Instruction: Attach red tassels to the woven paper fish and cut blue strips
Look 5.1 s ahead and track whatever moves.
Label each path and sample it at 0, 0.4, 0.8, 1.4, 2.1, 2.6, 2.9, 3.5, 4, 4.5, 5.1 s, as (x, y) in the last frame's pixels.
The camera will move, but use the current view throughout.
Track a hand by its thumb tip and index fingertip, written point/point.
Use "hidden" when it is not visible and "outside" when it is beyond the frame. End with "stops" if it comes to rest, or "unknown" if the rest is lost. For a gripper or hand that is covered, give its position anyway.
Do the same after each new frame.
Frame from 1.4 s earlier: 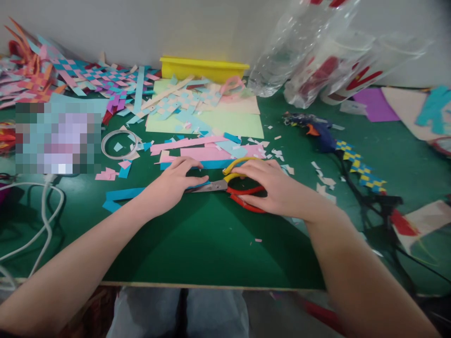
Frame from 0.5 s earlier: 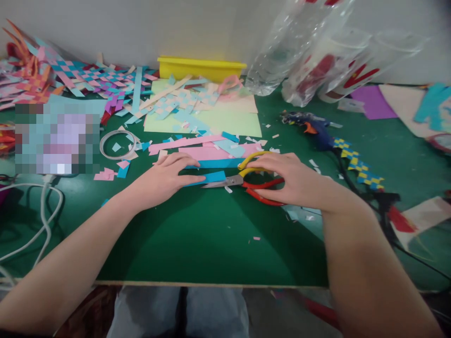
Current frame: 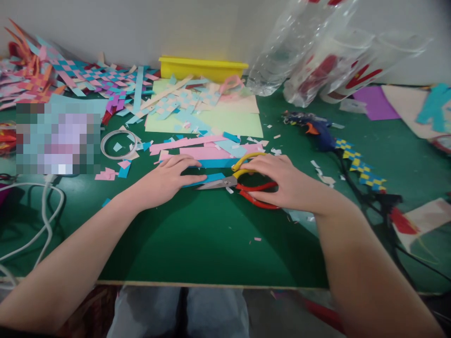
red and yellow handled scissors: (237, 181) (234, 182) (236, 183) (232, 186) (229, 188) (233, 186) (241, 182) (234, 183) (230, 185) (231, 190) (227, 188)
blue paper strip: (189, 183) (188, 184) (188, 184) (190, 185) (189, 186) (191, 183) (200, 179) (196, 180) (193, 182) (200, 181) (200, 181)
left hand: (175, 177)/(204, 180) (172, 178)/(204, 180) (172, 178)/(204, 180) (175, 177)/(205, 180) (178, 178)/(205, 179) (180, 172)/(204, 170) (186, 180)/(200, 178) (171, 177)/(203, 177) (172, 178)/(205, 177) (175, 178)/(204, 177) (175, 176)/(205, 178)
right hand: (247, 193)/(237, 175) (243, 192)/(234, 176) (245, 194)/(236, 178) (238, 198)/(230, 181) (234, 200)/(226, 181) (239, 196)/(230, 179) (249, 193)/(240, 176) (242, 195)/(235, 178) (236, 197)/(229, 180) (235, 205)/(233, 189) (231, 202)/(224, 183)

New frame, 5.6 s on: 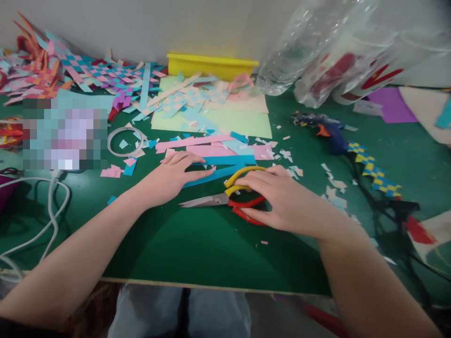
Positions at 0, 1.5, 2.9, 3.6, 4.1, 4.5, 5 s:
red and yellow handled scissors: (231, 197) (245, 186) (227, 192) (240, 185) (237, 188) (230, 191) (228, 191)
blue paper strip: (209, 177) (201, 172) (200, 178) (203, 176) stops
blue paper strip: hidden (206, 161) (209, 167) (214, 166) (216, 166) (216, 168) (220, 167)
left hand: (179, 172)/(211, 172) (186, 174)/(187, 164) (177, 179)/(185, 175) (182, 184)/(187, 182) (178, 182)/(197, 182) stops
right hand: (239, 208)/(230, 189) (252, 198)/(250, 180) (233, 204)/(230, 184) (246, 200)/(240, 181) (244, 200)/(234, 180) (238, 202)/(228, 182) (236, 202)/(227, 182)

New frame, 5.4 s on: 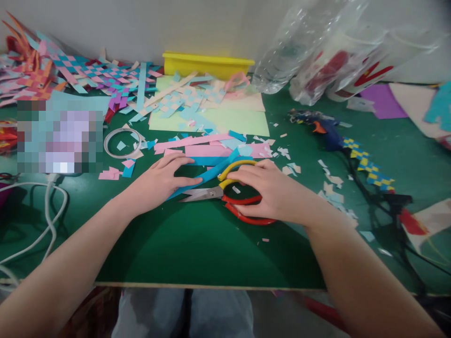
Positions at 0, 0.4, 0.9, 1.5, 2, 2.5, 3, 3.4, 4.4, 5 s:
red and yellow handled scissors: (225, 192) (223, 194) (219, 194) (224, 190) (225, 187) (224, 187) (221, 190) (220, 190) (214, 193) (215, 194)
right hand: (234, 203)/(225, 185) (231, 205)/(224, 187) (227, 204)/(221, 184) (232, 200)/(224, 181) (236, 195)/(226, 180) (235, 194)/(224, 180) (228, 201)/(222, 184) (228, 198)/(221, 183) (222, 203)/(216, 187) (223, 203)/(217, 188)

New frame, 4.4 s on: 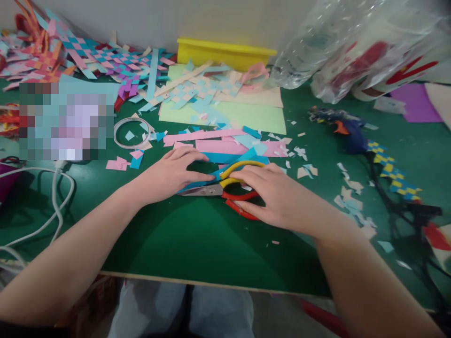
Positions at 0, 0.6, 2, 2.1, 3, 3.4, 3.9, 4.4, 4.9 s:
red and yellow handled scissors: (225, 190) (226, 190) (286, 143) (298, 136) (294, 144) stops
blue paper strip: (217, 158) (217, 158) (217, 158) (217, 158) (220, 160) (219, 162) (225, 161) (225, 166) (223, 169)
left hand: (194, 180)/(213, 181) (196, 176)/(212, 181) (191, 164)/(191, 158) (194, 184)/(191, 171) (177, 151)/(183, 147) (171, 141)/(178, 140) (163, 135)/(173, 136) (185, 161)/(186, 135) (186, 160)/(184, 159)
right hand: (232, 200)/(226, 183) (234, 200)/(227, 184) (285, 161)/(291, 139) (288, 152)/(305, 133) (242, 179)/(230, 169) (244, 177)/(235, 175) (257, 166)/(247, 166) (254, 173)/(245, 177) (261, 168)/(252, 171)

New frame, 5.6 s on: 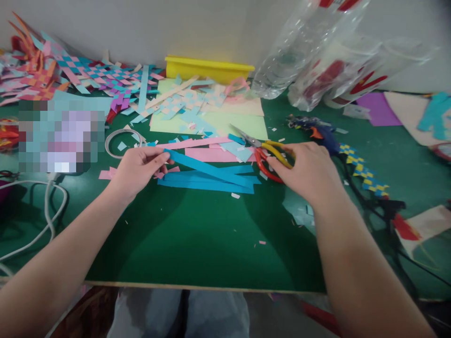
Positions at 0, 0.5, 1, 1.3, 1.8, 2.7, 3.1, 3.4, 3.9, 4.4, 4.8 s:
red and yellow handled scissors: (265, 150) (271, 144) (269, 129) (235, 149) (227, 158) (227, 158) (228, 157) (226, 157) (260, 139) (229, 160) (229, 161)
blue paper strip: (207, 169) (211, 170) (218, 172) (210, 162) (206, 166) (205, 163) (206, 164) (206, 164) (209, 157) (206, 170) (205, 171)
left hand: (170, 155)/(172, 166) (175, 159)/(178, 159) (187, 158)/(187, 162) (186, 155)/(187, 157) (184, 159)/(187, 158) (188, 161)/(192, 159) (189, 160)/(191, 159) (188, 159)/(191, 159) (182, 154)/(181, 151) (186, 160)/(185, 154) (192, 163)/(189, 157)
right hand: (264, 160)/(277, 152) (267, 157)/(284, 147) (246, 156)/(261, 128) (218, 171)/(249, 134) (219, 177)/(238, 148) (222, 172)/(239, 151) (223, 171)/(238, 151) (226, 171)/(236, 152) (244, 158)/(258, 138) (220, 177)/(240, 148) (221, 177)/(238, 148)

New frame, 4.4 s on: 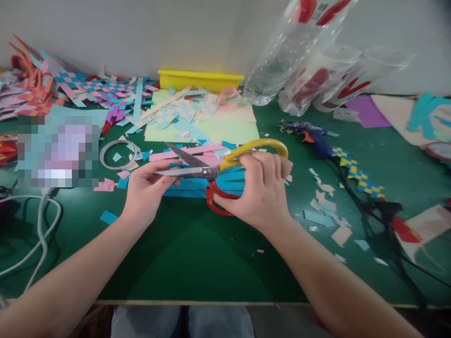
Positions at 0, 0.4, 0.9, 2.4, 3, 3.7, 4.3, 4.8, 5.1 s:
red and yellow handled scissors: (220, 171) (219, 172) (218, 172) (229, 178) (228, 176) (221, 176) stops
left hand: (178, 171)/(177, 165) (184, 175)/(182, 168) (184, 174)/(182, 169) (176, 181)/(175, 175) (177, 177)/(173, 172) (178, 180)/(176, 172) (182, 176)/(174, 171) stops
right hand: (214, 186)/(230, 158) (214, 186)/(229, 158) (216, 185)/(229, 161) (217, 188)/(241, 161) (220, 187)/(237, 158) (218, 188)/(229, 161) (216, 194)/(222, 165) stops

